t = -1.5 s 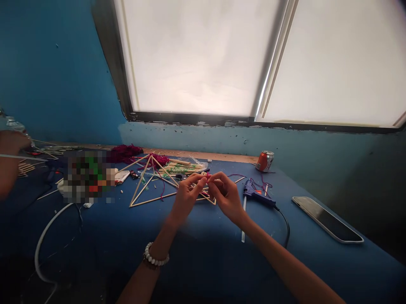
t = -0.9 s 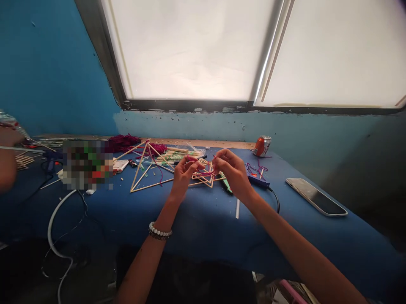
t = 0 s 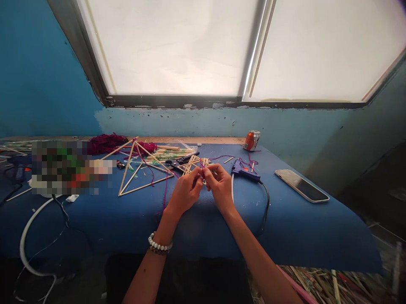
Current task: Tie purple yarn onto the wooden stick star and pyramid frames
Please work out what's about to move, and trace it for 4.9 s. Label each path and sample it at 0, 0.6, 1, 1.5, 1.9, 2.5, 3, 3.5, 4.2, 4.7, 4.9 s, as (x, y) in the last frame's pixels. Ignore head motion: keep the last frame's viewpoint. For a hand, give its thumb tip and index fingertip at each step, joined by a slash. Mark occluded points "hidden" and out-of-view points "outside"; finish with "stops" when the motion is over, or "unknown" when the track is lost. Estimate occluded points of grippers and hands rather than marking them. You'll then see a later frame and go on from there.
long purple yarn strand: (203, 171) (205, 171) (206, 173) (206, 173) (203, 172) (199, 181) (197, 184) stops
left hand: (202, 178)/(205, 181) (203, 177)/(202, 187) (205, 181)/(204, 192) (207, 182)/(207, 192) (203, 178)/(201, 193) (201, 170)/(203, 171) (198, 169)/(199, 172) (201, 171)/(202, 173) (201, 172)/(200, 177) stops
right hand: (204, 168)/(206, 173) (208, 168)/(210, 169) (208, 168)/(210, 168) (207, 169)/(209, 169) (206, 169)/(202, 162) (203, 170)/(210, 168) (199, 173)/(202, 175) stops

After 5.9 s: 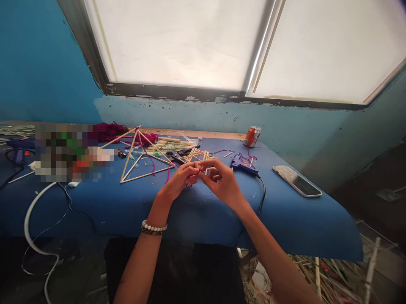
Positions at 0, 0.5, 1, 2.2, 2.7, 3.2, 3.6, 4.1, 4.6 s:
long purple yarn strand: (197, 171) (203, 175) (204, 170) (204, 171) (206, 170) stops
left hand: (201, 171)/(198, 173) (206, 173)/(201, 179) (206, 169)/(202, 175) (207, 173)/(202, 178) (207, 171)/(203, 177) (207, 172)/(204, 176) (209, 171)/(208, 172) (211, 174)/(211, 173) (212, 176)/(211, 175)
right hand: (199, 174)/(199, 169) (205, 175)/(206, 177) (212, 169)/(211, 167) (206, 171)/(208, 175) (212, 169)/(212, 170) (210, 174)/(208, 174) (213, 170)/(214, 172) (213, 165)/(221, 179) (210, 163)/(217, 185)

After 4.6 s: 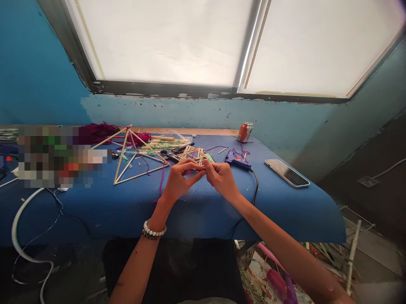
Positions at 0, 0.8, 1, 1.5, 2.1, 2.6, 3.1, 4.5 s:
blue hot glue gun: (235, 162) (235, 162) (240, 161) (254, 144) (258, 140) (254, 142) (251, 151) (253, 184)
long purple yarn strand: (202, 168) (185, 167) (187, 168) (186, 168) (186, 167) (186, 167) (185, 167) (165, 184)
left hand: (206, 172)/(205, 172) (198, 164)/(197, 167) (200, 165)/(198, 168) (199, 164)/(197, 168) (199, 165)/(197, 169) (200, 166)/(197, 169) (198, 164)/(196, 168) (218, 144)/(218, 145)
right hand: (203, 160)/(211, 181) (242, 160)/(240, 160) (242, 167)/(240, 165) (254, 159)/(251, 160) (255, 155)/(255, 160) (256, 155)/(254, 161) (255, 161)/(252, 159) (259, 187)/(260, 184)

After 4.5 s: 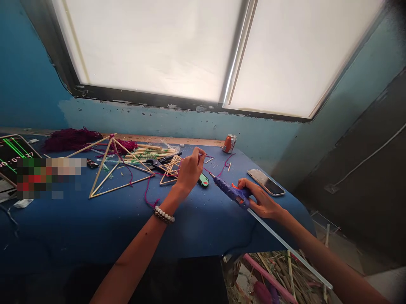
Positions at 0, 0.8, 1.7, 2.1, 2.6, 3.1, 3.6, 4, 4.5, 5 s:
blue hot glue gun: (236, 195) (251, 186) (259, 178) (235, 184) (231, 181) stops
long purple yarn strand: (150, 196) (150, 196) (148, 192) (148, 189) (148, 189) (148, 189) (149, 188) (147, 188) (147, 184) (141, 185)
short purple yarn strand: (222, 167) (222, 167) (222, 167) (222, 167) (209, 171) (208, 160) (209, 100) (201, 152) stops
left hand: (204, 155)/(204, 156) (205, 156)/(203, 158) (189, 146)/(188, 147) (182, 140)/(181, 143) (184, 141)/(183, 143) (177, 139)/(177, 142) (182, 141)/(182, 145) (183, 141)/(182, 145) (152, 163)/(152, 169) (144, 171)/(146, 178)
right hand: (242, 198)/(243, 194) (258, 198)/(255, 202) (267, 190)/(267, 188) (244, 191)/(243, 188) (199, 161)/(202, 166) (199, 147)/(206, 151) (218, 83)/(214, 91) (198, 126)/(197, 127) (155, 167)/(152, 161) (148, 171)/(148, 173)

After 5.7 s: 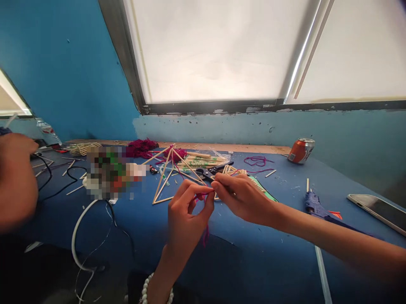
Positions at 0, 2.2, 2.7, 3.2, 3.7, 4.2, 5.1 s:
long purple yarn strand: (206, 204) (212, 200) (189, 180) (201, 189) (199, 199) (180, 183) (176, 166)
left hand: (214, 193)/(213, 197) (208, 192)/(205, 195) (185, 173)/(185, 174) (180, 168)/(179, 170) (165, 167)/(165, 168) (168, 166)/(168, 165) (174, 161)/(173, 161)

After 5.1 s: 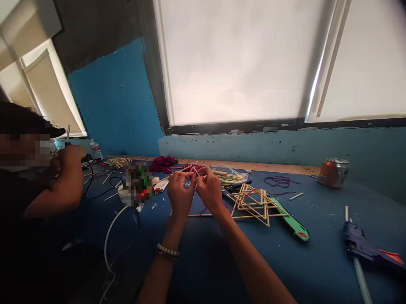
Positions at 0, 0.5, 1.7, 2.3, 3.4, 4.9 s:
long purple yarn strand: (196, 179) (194, 179) (206, 197) (211, 196) (213, 194) (212, 191)
left hand: (194, 175)/(193, 175) (194, 173)/(192, 175) (194, 170)/(194, 173) (197, 170)/(193, 174) (196, 169)/(194, 164) (195, 168)/(195, 165)
right hand: (201, 177)/(198, 174) (196, 173)/(193, 171) (194, 164)/(193, 168) (193, 164)/(192, 167) (196, 162)/(196, 165) (203, 169)/(204, 172)

